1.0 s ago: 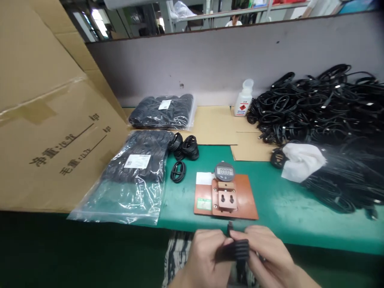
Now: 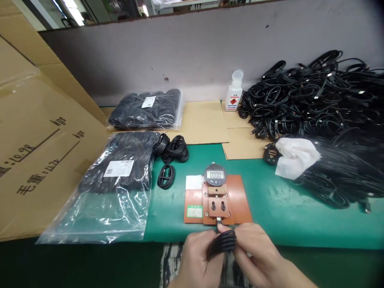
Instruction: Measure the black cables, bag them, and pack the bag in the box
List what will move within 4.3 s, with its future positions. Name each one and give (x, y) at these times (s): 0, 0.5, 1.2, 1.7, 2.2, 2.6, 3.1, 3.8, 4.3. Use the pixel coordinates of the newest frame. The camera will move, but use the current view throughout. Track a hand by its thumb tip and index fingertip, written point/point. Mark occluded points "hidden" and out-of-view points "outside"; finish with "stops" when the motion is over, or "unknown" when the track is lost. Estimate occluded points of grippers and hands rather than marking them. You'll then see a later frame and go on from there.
coiled black cable: (222, 244) (221, 238) (221, 237) (221, 236) (221, 235) (221, 235) (221, 237) (219, 249) (222, 258)
left hand: (221, 242)/(218, 261) (220, 236)/(220, 253) (221, 235)/(222, 253) (221, 234)/(222, 251) (221, 234)/(222, 252) (221, 233)/(223, 252) (222, 235)/(227, 255) (223, 251)/(224, 239) (217, 263)/(227, 248)
right hand: (236, 244)/(218, 234) (235, 238)/(219, 240) (234, 237)/(218, 237) (234, 238)/(219, 239) (234, 238)/(219, 240) (234, 239)/(220, 242) (236, 244)/(219, 237) (226, 250)/(223, 244) (229, 260)/(231, 260)

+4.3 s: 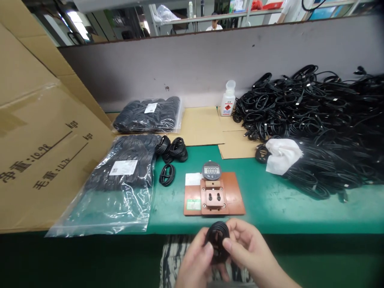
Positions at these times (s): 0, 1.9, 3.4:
coiled black cable: (217, 241) (223, 254) (219, 234)
right hand: (223, 240)/(226, 244) (221, 241)/(217, 242) (226, 229)/(212, 213)

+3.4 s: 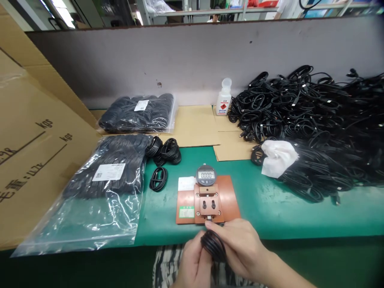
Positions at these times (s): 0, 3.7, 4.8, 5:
coiled black cable: (214, 246) (213, 237) (209, 264) (211, 268)
left hand: (211, 240)/(216, 255) (211, 235)/(219, 236) (206, 266)/(205, 254) (206, 286)/(209, 263)
right hand: (221, 240)/(207, 223) (224, 239)/(211, 238) unknown

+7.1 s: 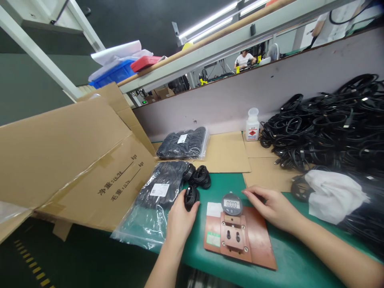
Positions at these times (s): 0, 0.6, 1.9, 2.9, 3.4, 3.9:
stack of coiled black cables: (189, 172) (189, 172) (189, 170) (189, 172) (189, 171) (177, 179)
left hand: (195, 200)/(186, 189) (185, 183)/(181, 173) (191, 171)/(187, 164) (195, 179)/(189, 168) (196, 177)/(190, 167) (184, 188)/(179, 174)

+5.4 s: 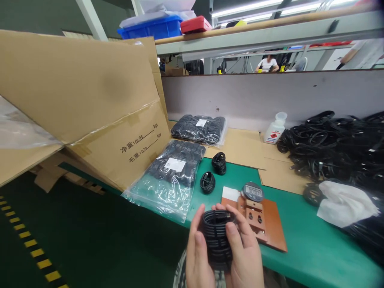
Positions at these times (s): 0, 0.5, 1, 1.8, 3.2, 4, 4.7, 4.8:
stack of coiled black cables: (217, 238) (209, 234) (210, 234) (215, 236) (217, 246) outside outside outside
left hand: (194, 226)/(202, 211) (202, 225)/(199, 209) (194, 213)/(200, 210) (188, 229)/(197, 212) (196, 229)/(209, 220) outside outside outside
right hand: (228, 219)/(226, 209) (218, 229)/(216, 208) (205, 241)/(214, 214) (224, 231)/(223, 226) (228, 227)/(222, 222) outside outside/(222, 275) outside/(225, 275)

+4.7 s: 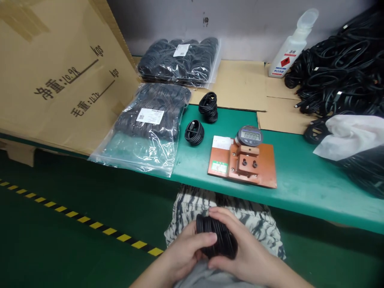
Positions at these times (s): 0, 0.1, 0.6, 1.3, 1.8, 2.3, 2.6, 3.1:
left hand: (216, 236)/(217, 221) (215, 234)/(216, 221) (220, 246)/(221, 225) (226, 245)/(225, 219) (226, 239)/(224, 218) (232, 239)/(231, 221) (225, 240)/(225, 218) (225, 247)/(227, 220)
right hand: (212, 266)/(209, 214) (213, 260)/(212, 213) (217, 265)/(206, 223) (213, 269)/(208, 216) (213, 286)/(214, 212) (209, 269)/(215, 210) (216, 286)/(216, 202) (212, 277)/(208, 208)

